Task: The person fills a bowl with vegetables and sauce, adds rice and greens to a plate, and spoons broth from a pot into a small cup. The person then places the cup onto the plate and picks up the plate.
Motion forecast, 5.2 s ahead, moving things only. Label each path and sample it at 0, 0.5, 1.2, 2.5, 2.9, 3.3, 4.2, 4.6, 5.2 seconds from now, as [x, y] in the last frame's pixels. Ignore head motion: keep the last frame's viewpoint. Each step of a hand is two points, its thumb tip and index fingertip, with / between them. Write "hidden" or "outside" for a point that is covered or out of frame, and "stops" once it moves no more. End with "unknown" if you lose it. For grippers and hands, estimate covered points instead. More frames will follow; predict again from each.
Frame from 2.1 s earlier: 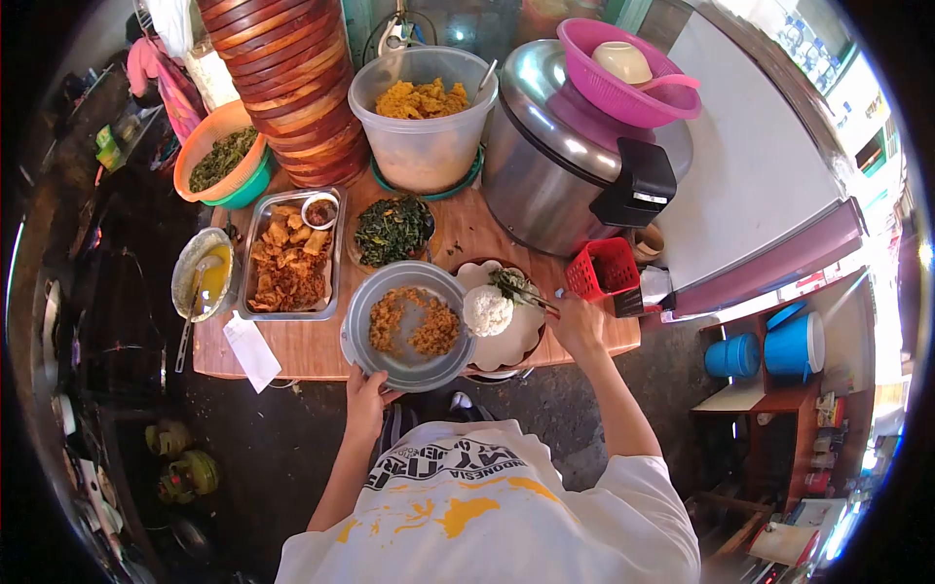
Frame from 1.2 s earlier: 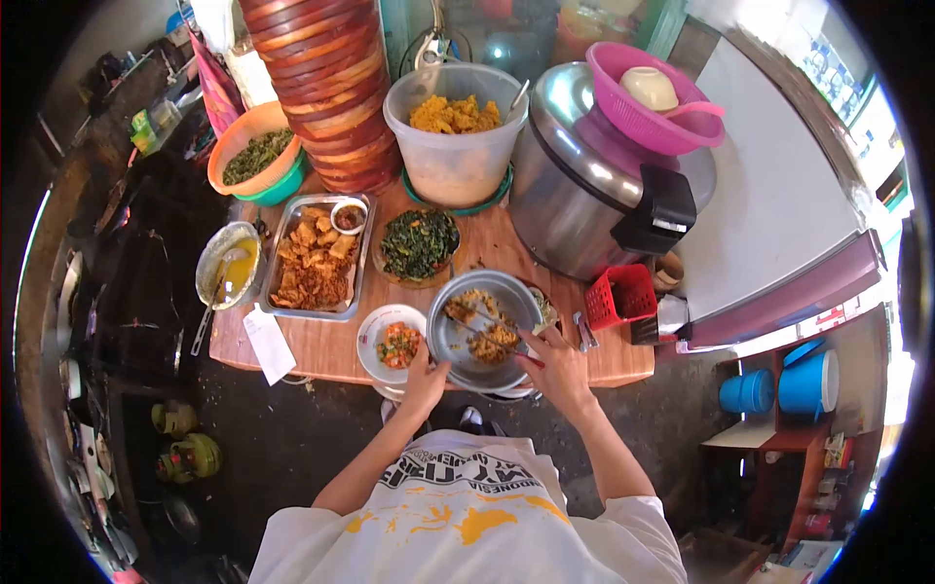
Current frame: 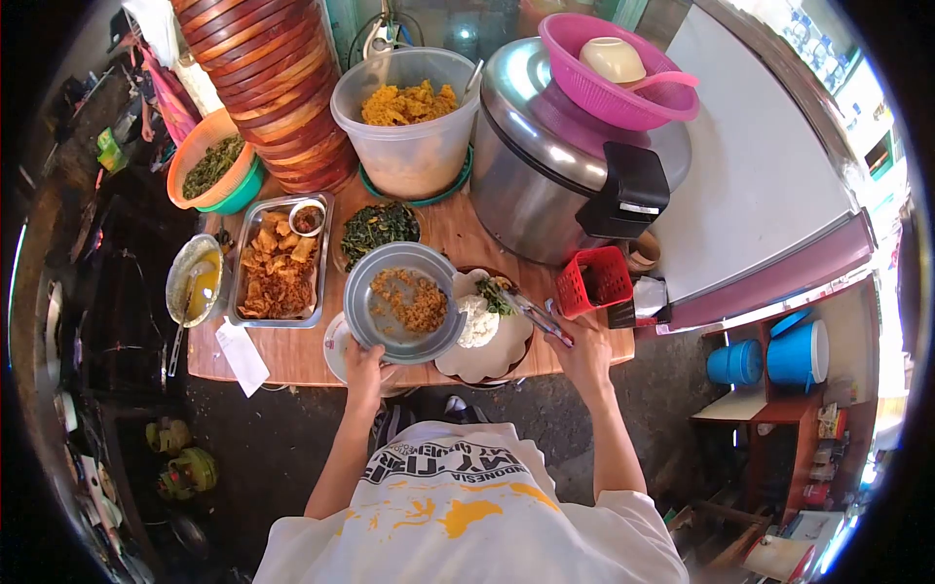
grey plastic bowl of orange topping: [405, 302] [393, 308] [374, 312] [155, 171] [194, 152] [196, 159] stops
metal tongs with red handles: [535, 314] [519, 317] [518, 313] [215, 167] [211, 175] [211, 175] hidden hidden hidden
left hand: [381, 347]/[368, 325] [370, 355]/[358, 331] [349, 362]/[338, 338] [146, 195]/[153, 192] [191, 170]/[194, 167] [133, 227]/[145, 217] outside outside unknown
right hand: [550, 337]/[557, 312] [533, 340]/[540, 321] [536, 335]/[542, 322] [206, 178]/[212, 148] [280, 335]/[279, 317] [285, 411]/[304, 414] [270, 554]/[279, 548] outside outside

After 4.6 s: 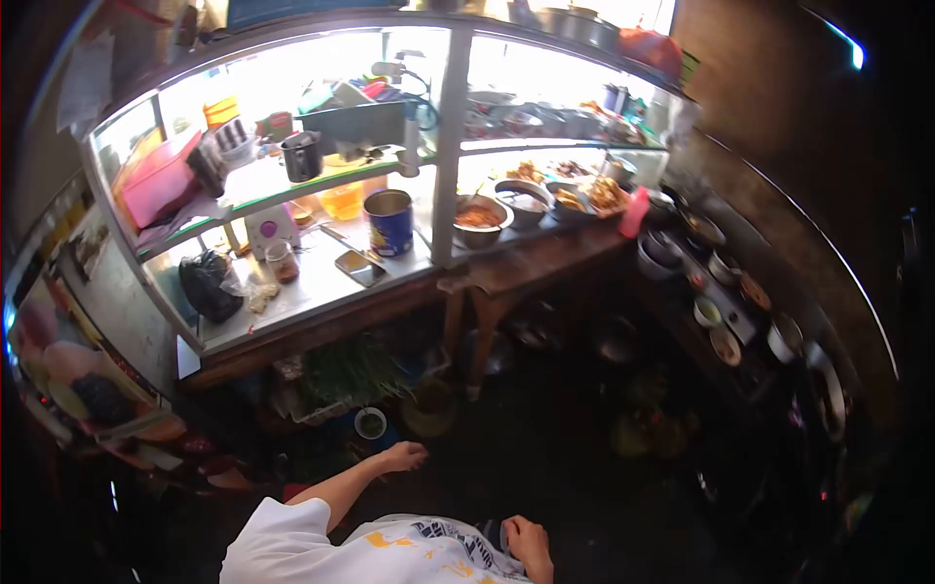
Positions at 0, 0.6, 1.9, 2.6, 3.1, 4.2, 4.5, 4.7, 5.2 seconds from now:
white two-compartment sauce cup: hidden hidden hidden [607, 345] [594, 343] [557, 333] [546, 327] [539, 323] [506, 325]
left hand: [423, 456]/[426, 456] [378, 139]/[384, 137] [364, 99]/[362, 89] [600, 322]/[607, 323] [590, 333]/[594, 343] [556, 324]/[561, 329] [545, 317]/[551, 323] [535, 314]/[542, 318] [498, 324]/[510, 316]
right hand: [508, 522]/[507, 523] [582, 398]/[581, 400] [537, 362]/[534, 365] [587, 362]/[584, 368] [595, 343]/[581, 365] [558, 337]/[551, 355] [548, 331]/[544, 351] [541, 325]/[539, 348] [510, 330]/[511, 347]

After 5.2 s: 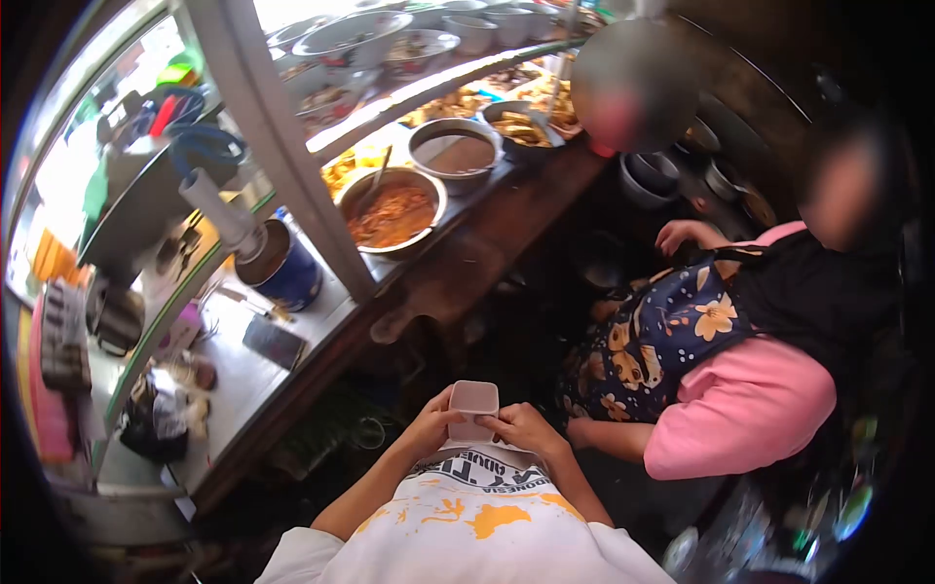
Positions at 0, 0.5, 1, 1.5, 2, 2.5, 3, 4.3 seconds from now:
white two-compartment sauce cup: [472, 410] [389, 443] [336, 462] [319, 469] [316, 466] [299, 450] [294, 423] [296, 414]
metal chili sauce spoon: hidden [378, 312] [322, 350] [315, 359] [316, 368] [303, 350] [307, 352] [298, 328]
left hand: [461, 420]/[473, 391] [380, 461]/[384, 421] [328, 485]/[324, 440] [313, 491]/[306, 444] [305, 487]/[299, 441] [289, 471]/[283, 429] [284, 449]/[279, 400] [286, 442]/[281, 396]
right hand: [480, 422]/[488, 431] [432, 350]/[431, 329] [319, 348]/[311, 340] [309, 354]/[306, 353] [333, 348]/[327, 343] [329, 319]/[325, 316] [342, 324]/[335, 318] [313, 305]/[310, 302]

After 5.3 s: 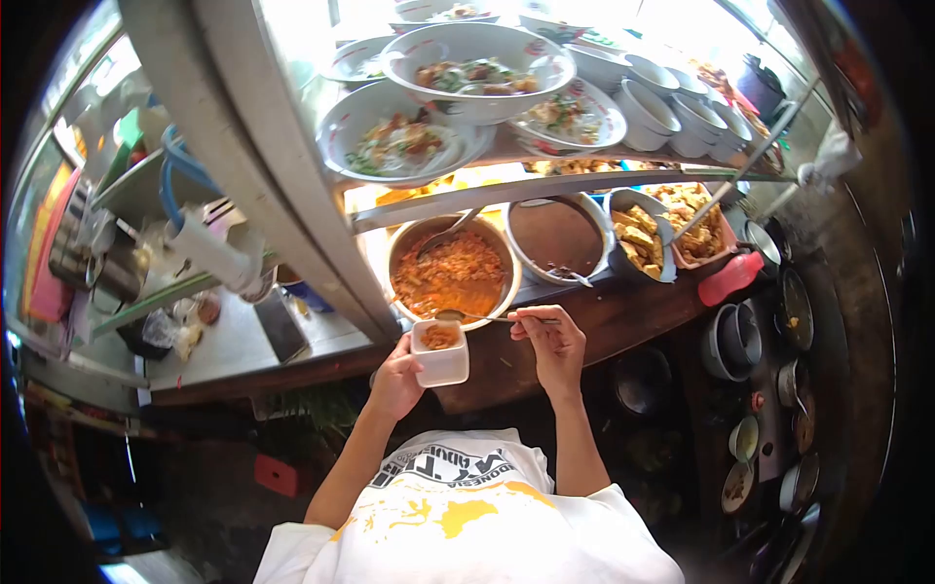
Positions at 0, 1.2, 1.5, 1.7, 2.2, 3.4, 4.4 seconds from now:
white two-compartment sauce cup: [440, 352] [521, 268] [532, 259] [536, 251] [545, 226] [576, 227] [563, 221]
metal chili sauce spoon: [482, 317] [527, 293] stops
metal dark sauce spoon: [574, 276] [595, 254] [597, 255] [597, 257] [605, 253] [611, 235] [637, 235]
left hand: [419, 368]/[430, 330] [504, 270]/[508, 246] [512, 253]/[521, 239] [516, 240]/[526, 231] [527, 211]/[534, 205] [556, 211]/[564, 212] [543, 206]/[552, 205]
right hand: [526, 318]/[521, 312] [627, 238]/[625, 238] [636, 238]/[630, 239] [642, 240]/[636, 240] [654, 242]/[649, 240] [663, 229]/[658, 227] [677, 233]/[671, 231]

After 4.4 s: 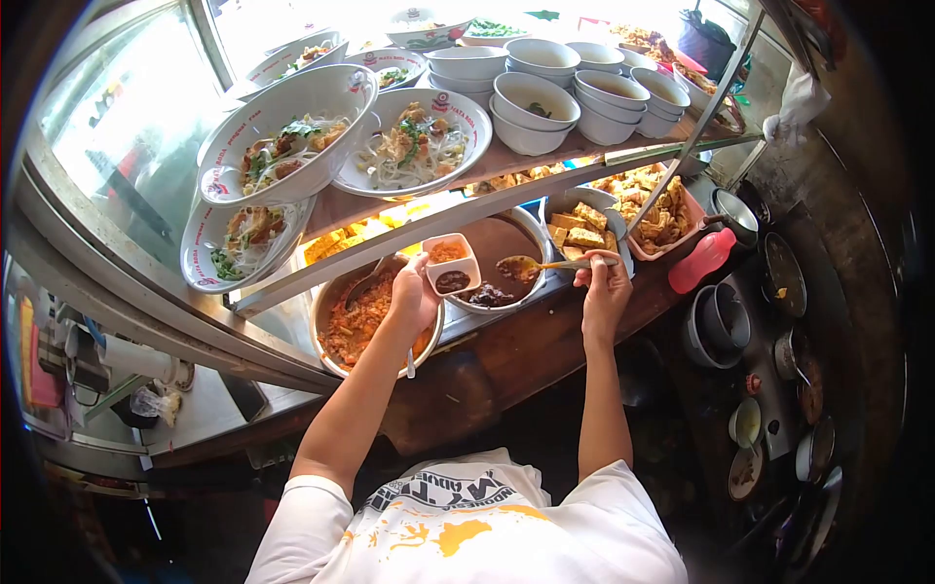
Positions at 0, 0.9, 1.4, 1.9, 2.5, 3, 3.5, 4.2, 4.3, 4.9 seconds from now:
white two-compartment sauce cup: [451, 264] [422, 273] [378, 406] outside outside hidden hidden hidden hidden hidden
metal dark sauce spoon: [545, 266] [516, 279] [499, 313] hidden hidden hidden hidden hidden hidden hidden
left hand: [422, 254]/[438, 247] [395, 264]/[417, 253] [342, 377]/[371, 366] [395, 551]/[426, 550] outside unknown
right hand: [596, 257]/[588, 256] [543, 289]/[538, 285] [526, 391]/[540, 368] outside outside unknown

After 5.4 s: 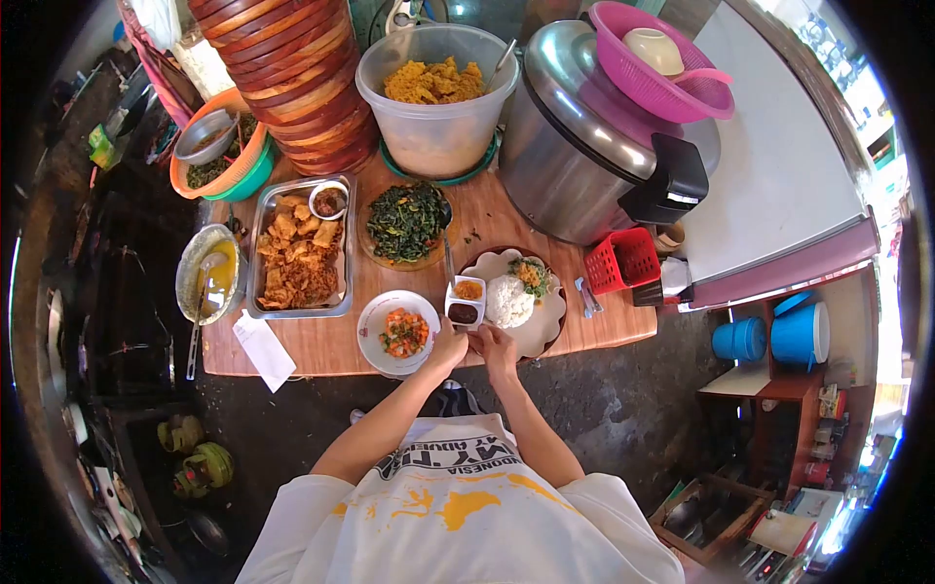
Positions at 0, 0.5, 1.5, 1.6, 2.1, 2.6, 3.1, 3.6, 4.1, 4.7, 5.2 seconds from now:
left hand: [460, 335]/[446, 319] [444, 394]/[447, 376] [379, 512]/[385, 507] [371, 530]/[378, 524] outside/[404, 581] outside/[378, 575] outside outside unknown
right hand: [483, 328]/[477, 327] [548, 319]/[550, 316] [428, 413]/[441, 421] [379, 454]/[398, 459] [304, 539]/[321, 535] [273, 552]/[274, 542] [249, 569]/[247, 560] [267, 579]/[265, 573] outside outside unknown

